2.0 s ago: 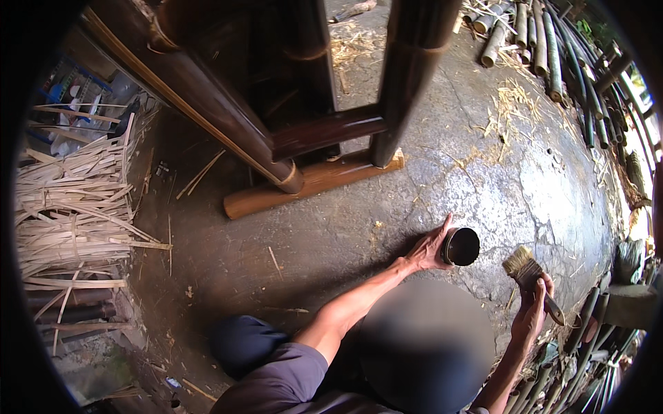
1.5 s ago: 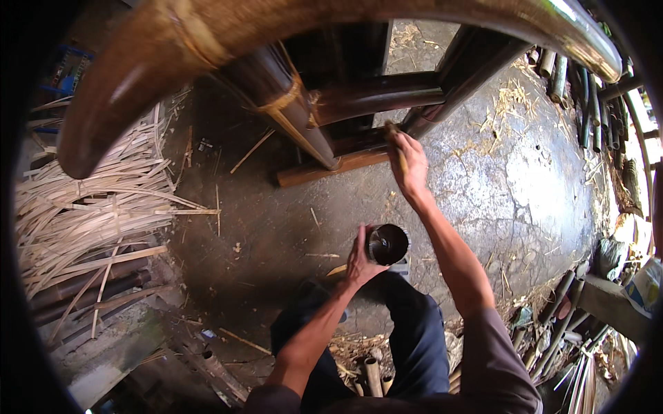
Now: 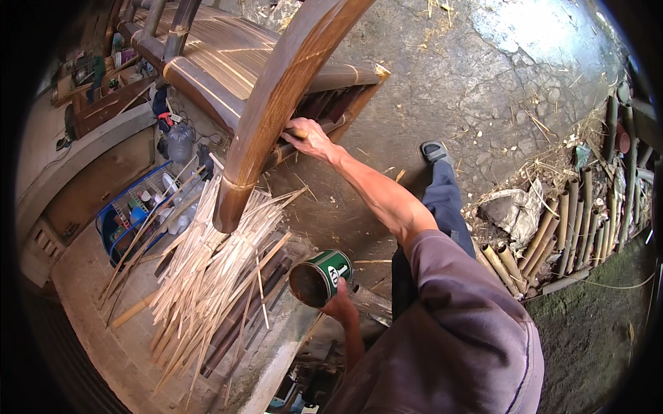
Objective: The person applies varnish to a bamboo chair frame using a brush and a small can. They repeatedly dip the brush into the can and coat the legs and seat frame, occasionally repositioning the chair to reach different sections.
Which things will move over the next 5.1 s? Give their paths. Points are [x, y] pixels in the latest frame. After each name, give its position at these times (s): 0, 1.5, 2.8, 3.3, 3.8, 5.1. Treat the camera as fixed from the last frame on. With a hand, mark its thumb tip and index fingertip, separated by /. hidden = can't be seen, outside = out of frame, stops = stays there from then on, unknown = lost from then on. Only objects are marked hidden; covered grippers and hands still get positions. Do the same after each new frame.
small green varnish can: [320, 278] [327, 249] [334, 249] [313, 270] [290, 271] [290, 283]
wooden-handled paintbrush: [293, 131] [330, 139] outside [270, 153] [276, 111] [208, 176]
left hand: [340, 279]/[311, 281] [346, 251]/[319, 250] [360, 252]/[304, 257] [337, 269]/[292, 280] [303, 270]/[278, 279] [296, 277]/[284, 295]
right hand: [283, 137]/[281, 133] [327, 144]/[325, 140] [373, 12]/[362, 4] [279, 161]/[259, 157] [276, 116]/[272, 109] [206, 182]/[208, 176]

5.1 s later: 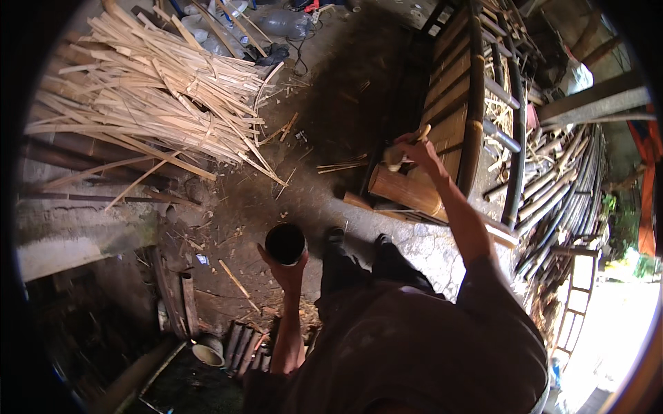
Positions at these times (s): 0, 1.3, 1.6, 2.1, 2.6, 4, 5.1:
small green varnish can: [286, 245] [363, 245] [367, 257] [373, 256] [377, 260] [465, 314] [523, 299]
wooden-handled paintbrush: [405, 148] [474, 195] [495, 210] [526, 233] [515, 237] [524, 319] [539, 312]
left hand: [305, 250]/[257, 242] [379, 254]/[342, 238] [383, 264]/[343, 254] [389, 261]/[348, 255] [391, 268]/[352, 260] [468, 320]/[447, 315] [520, 309]/[518, 291]
right hand: [399, 144]/[398, 143] [475, 204]/[476, 197] [493, 211]/[492, 207] [523, 231]/[522, 232] [515, 235]/[512, 234] [520, 325]/[518, 310] [537, 316]/[539, 309]

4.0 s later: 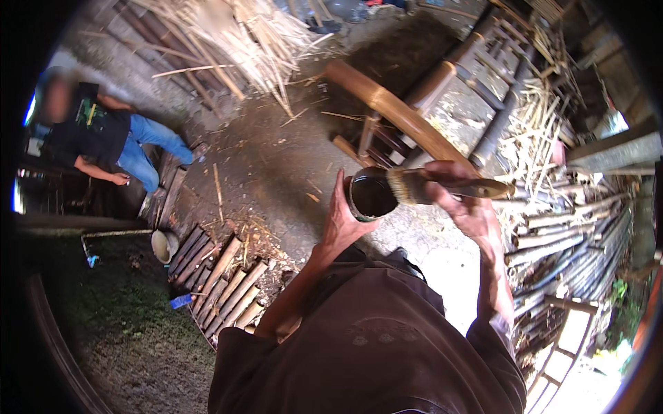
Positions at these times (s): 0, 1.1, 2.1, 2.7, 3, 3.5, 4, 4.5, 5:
small green varnish can: [371, 195] [478, 250] [488, 253] [437, 205] [432, 204] [422, 234] [436, 234] [453, 233] [471, 228]
wooden-handled paintbrush: [440, 187] [499, 269] [532, 267] [535, 212] [509, 194] [492, 143] [511, 106] [505, 98] [497, 90]
left hand: [380, 219]/[340, 170] [474, 270]/[466, 222] [481, 275]/[476, 226] [449, 222]/[414, 196] [447, 217]/[409, 198] [439, 238]/[398, 237] [450, 230]/[417, 236] [465, 228]/[440, 251] [483, 223]/[462, 248]
right hand: [430, 188]/[430, 169] [495, 276]/[499, 260] [536, 267]/[535, 255] [539, 210]/[538, 205] [507, 194]/[505, 188] [492, 150]/[490, 145] [510, 118]/[508, 114] [504, 107]/[501, 104] [493, 87]/[491, 83]

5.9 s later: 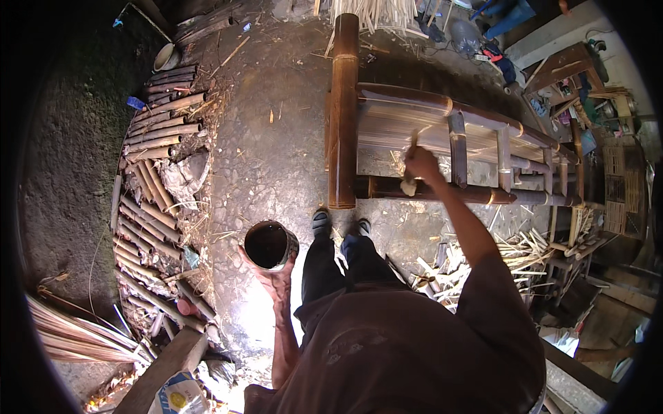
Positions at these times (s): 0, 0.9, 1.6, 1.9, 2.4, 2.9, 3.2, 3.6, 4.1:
small green varnish can: [270, 246] [276, 254] [300, 240] [310, 240] [310, 246] [313, 246] [313, 240] [317, 245] [322, 264]
wooden-handled paintbrush: [411, 166] [447, 123] [453, 127] [452, 129] [460, 145] [476, 141] [479, 162] [459, 129] [370, 162]
left hand: [293, 254]/[239, 250] [308, 267]/[257, 273] [319, 244]/[269, 247] [324, 242]/[277, 246] [326, 244]/[279, 248] [330, 246]/[281, 254] [332, 240]/[282, 248] [338, 244]/[286, 255] [344, 261]/[293, 281]
right hand: [402, 156]/[405, 161] [423, 120]/[421, 116] [452, 129]/[450, 128] [448, 146]/[445, 144] [461, 153]/[457, 151] [471, 139]/[470, 136] [475, 159]/[472, 157] [453, 139]/[451, 140] [363, 155]/[361, 153]

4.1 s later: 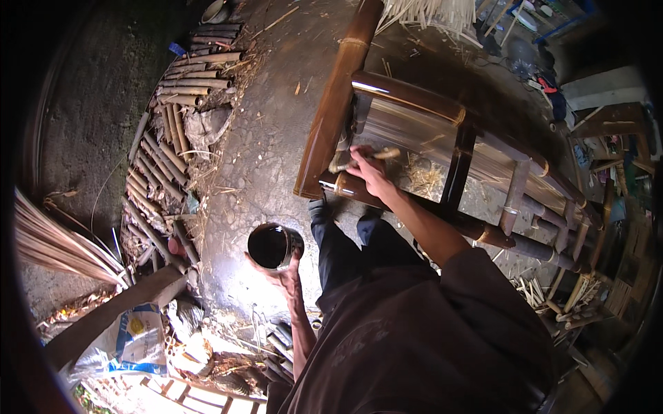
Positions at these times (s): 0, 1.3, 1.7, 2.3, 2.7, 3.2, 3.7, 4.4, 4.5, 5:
small green varnish can: [275, 246] [269, 221] [294, 206] [299, 201] [304, 205] [316, 232] [327, 246] [368, 259] [368, 257] [368, 249]
wooden-handled paintbrush: [359, 158] [514, 171] [486, 159] [478, 147] [484, 220] [500, 217] [527, 171] [525, 180] [521, 203] [517, 228]
left hand: [297, 251]/[244, 254] [297, 234]/[250, 220] [307, 214]/[264, 195] [315, 219]/[267, 193] [322, 218]/[275, 193] [338, 244]/[286, 220] [350, 251]/[299, 239] [386, 253]/[339, 247] stops
right hand: [353, 148]/[354, 147] [503, 160]/[504, 156] [483, 158]/[481, 154] [475, 152]/[473, 150] [486, 224]/[483, 224] [498, 212]/[497, 213] [525, 177]/[524, 177] [524, 188]/[523, 188] [519, 208]/[518, 208] [515, 221]/[515, 219]

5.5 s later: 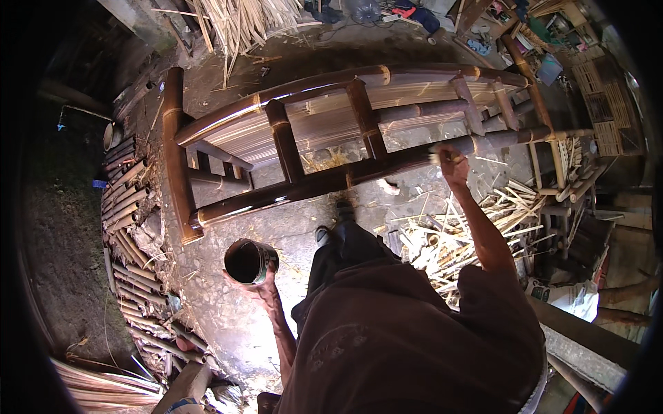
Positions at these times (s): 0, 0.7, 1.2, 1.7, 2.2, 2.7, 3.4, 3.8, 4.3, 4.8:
small green varnish can: [251, 262] [237, 274] [248, 316] [256, 316] [260, 318] [263, 310] [271, 295] [303, 272] [356, 247] [358, 242]
wooden-handled paintbrush: [445, 158] [344, 199] [214, 229] [247, 226] [227, 223] [197, 224] [299, 199] [469, 172] [499, 161] [505, 166]
left hand: [270, 262]/[224, 268] [257, 278]/[210, 284] [268, 310]/[230, 331] [274, 310]/[238, 331] [277, 310]/[245, 334] [281, 304]/[245, 325] [291, 291]/[245, 307] [324, 271]/[272, 283] [378, 251]/[322, 254] [377, 247]/[328, 245]
right hand: [437, 155]/[433, 152] [357, 202]/[354, 197] [214, 238]/[211, 236] [245, 233]/[239, 232] [219, 227]/[218, 227] [192, 219]/[193, 220] [296, 199]/[296, 196] [458, 170]/[459, 162] [494, 162]/[496, 156] [496, 165]/[498, 159]

